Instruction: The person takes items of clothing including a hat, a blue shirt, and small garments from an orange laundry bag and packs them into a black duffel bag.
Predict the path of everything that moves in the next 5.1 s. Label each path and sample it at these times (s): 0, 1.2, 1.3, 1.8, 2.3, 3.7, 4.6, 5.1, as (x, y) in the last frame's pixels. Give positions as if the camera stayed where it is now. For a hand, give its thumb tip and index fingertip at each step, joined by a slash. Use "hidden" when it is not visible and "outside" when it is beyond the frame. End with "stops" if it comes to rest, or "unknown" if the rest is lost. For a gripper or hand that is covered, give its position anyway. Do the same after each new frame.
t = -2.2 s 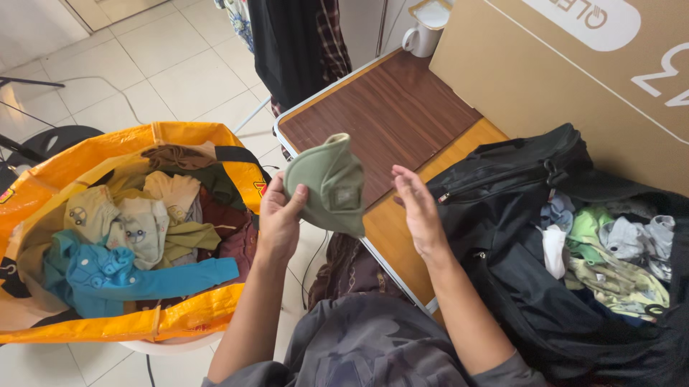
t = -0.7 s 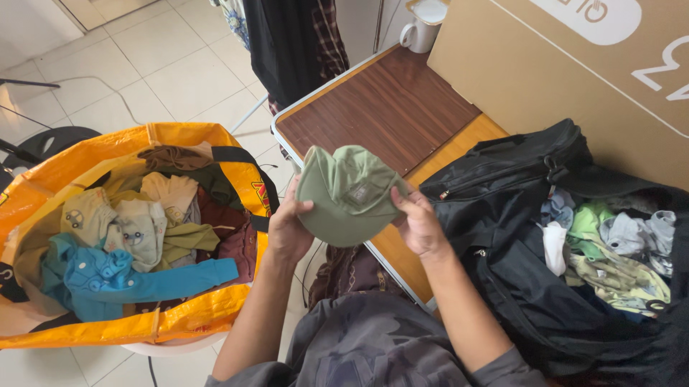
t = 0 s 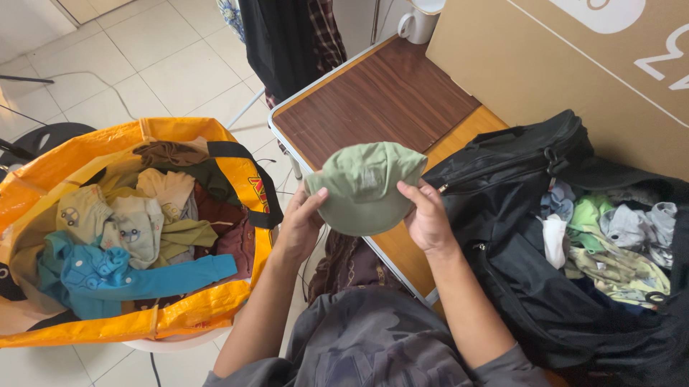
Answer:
green cap: (366, 188) (366, 189) (369, 188) (380, 180) (440, 151) (622, 255) (603, 266) (632, 258)
left hand: (323, 194)/(328, 176) (327, 208)/(324, 171) (328, 200)/(328, 177) (324, 198)/(331, 170) (396, 178)/(393, 146) (588, 292)/(592, 285) (576, 307)/(602, 299) (595, 296)/(625, 289)
right hand: (404, 184)/(394, 171) (399, 200)/(395, 173) (400, 197)/(396, 173) (420, 181)/(409, 165) (484, 221)/(507, 188) (682, 263)/outside outside outside

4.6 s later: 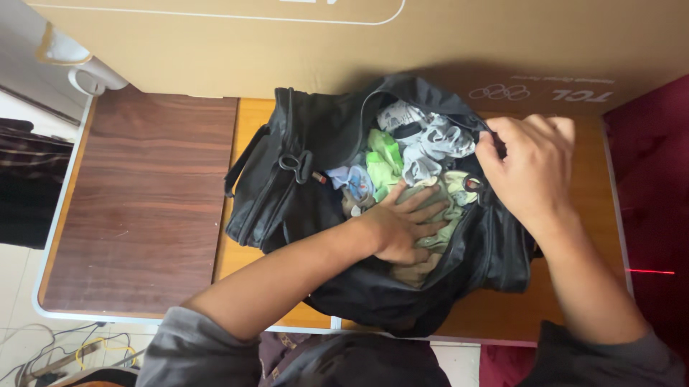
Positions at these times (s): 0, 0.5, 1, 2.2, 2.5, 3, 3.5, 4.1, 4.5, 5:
green cap: (422, 210) (432, 194) (416, 192) stops
left hand: (427, 257)/(445, 224) (431, 246)/(449, 212) (309, 302)/(317, 262) outside outside outside outside outside outside outside
right hand: (482, 132)/(488, 135) (467, 141)/(478, 124) (350, 263)/(358, 237) outside outside outside outside outside outside outside

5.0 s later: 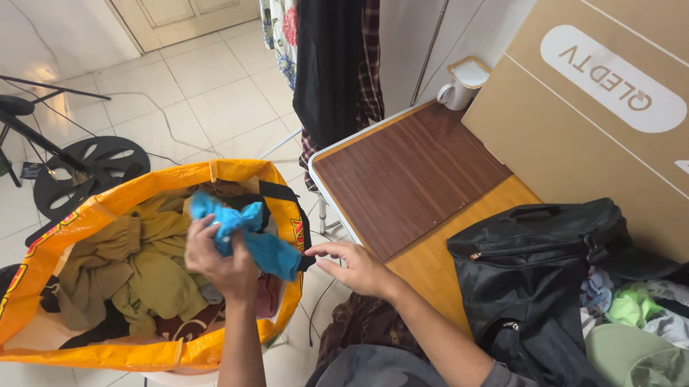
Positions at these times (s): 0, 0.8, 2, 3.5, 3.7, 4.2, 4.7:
blue shirt: (242, 231) (392, 237) (396, 257) (411, 254) (410, 256) (425, 260) (411, 245)
left hand: (232, 230)/(219, 225) (358, 228)/(377, 218) (362, 261)/(365, 262) (357, 219)/(359, 199) (355, 210)/(359, 200) (407, 241)/(405, 216) (356, 191)/(362, 194)
right hand: (320, 264)/(309, 254) (421, 219)/(423, 193) (434, 243)/(418, 229) (466, 236)/(455, 233) (472, 232)/(443, 229) (429, 242)/(423, 229) (499, 216)/(478, 224)

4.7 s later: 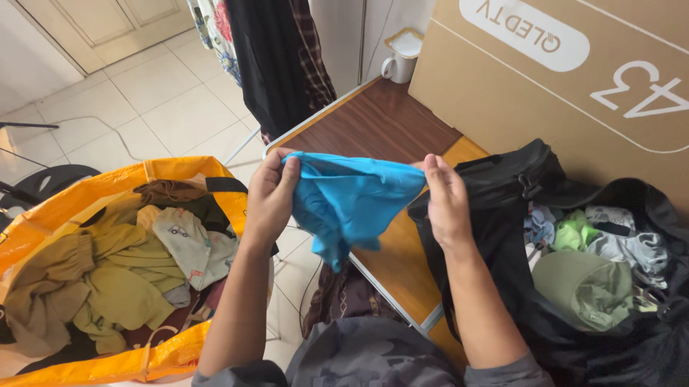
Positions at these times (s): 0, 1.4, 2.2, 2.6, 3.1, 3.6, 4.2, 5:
blue shirt: (350, 199) (341, 205) (337, 214) (332, 217) (340, 216) (339, 217) (338, 214) (340, 211)
left hand: (295, 160)/(303, 163) (322, 198)/(309, 188) (312, 188)/(310, 189) (320, 187)/(314, 186) (332, 201)/(324, 191) (332, 204)/(327, 189) (330, 200)/(325, 189) (326, 205)/(324, 183)
right hand: (431, 162)/(416, 174) (379, 180)/(371, 180) (367, 198)/(363, 194) (359, 214)/(357, 203) (358, 219)/(354, 202) (364, 212)/(360, 197) (352, 214)/(359, 203) (350, 209)/(357, 198)

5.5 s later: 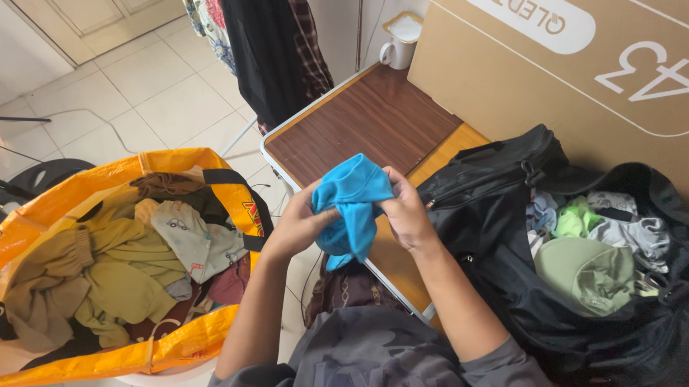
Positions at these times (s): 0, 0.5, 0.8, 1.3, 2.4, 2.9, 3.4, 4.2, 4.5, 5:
blue shirt: (351, 204) (350, 209) (347, 208) (350, 207) (347, 212) (348, 221) (352, 215) (360, 216) (337, 218) (341, 221)
left hand: (342, 211)/(344, 182) (322, 209)/(336, 176) (340, 204)/(330, 178) (341, 205)/(336, 176) (343, 220)/(346, 197) (319, 184)/(329, 185) (324, 186)/(314, 166) (330, 203)/(343, 193) (295, 205)/(303, 186) (335, 212)/(323, 192)
right hand: (369, 190)/(373, 186) (371, 193)/(369, 185) (366, 194)/(370, 184) (372, 197)/(370, 182) (367, 198)/(358, 186) (374, 202)/(353, 196) (383, 200)/(359, 194) (400, 190)/(368, 182) (390, 188)/(379, 179) (363, 207)/(359, 184)

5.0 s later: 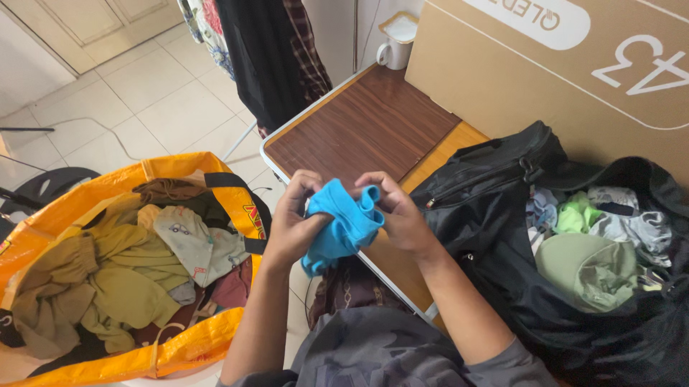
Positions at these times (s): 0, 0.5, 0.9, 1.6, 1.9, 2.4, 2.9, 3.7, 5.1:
blue shirt: (341, 223) (354, 217) (324, 207) (315, 206) (313, 191) (365, 192) (370, 200) (584, 166) (555, 193)
left hand: (336, 213)/(323, 194) (353, 229)/(342, 188) (301, 181)/(310, 166) (264, 176)/(265, 160) (267, 175)/(263, 150) (358, 238)/(332, 175) (374, 228)/(332, 170) (516, 193)/(561, 148) (544, 219)/(536, 214)
right hand: (363, 208)/(359, 185) (369, 190)/(363, 179) (359, 208)/(357, 174) (339, 232)/(337, 220) (366, 200)/(358, 193) (377, 193)/(377, 169) (378, 182)/(385, 171) (589, 284)/(597, 264) (604, 211)/(605, 176)

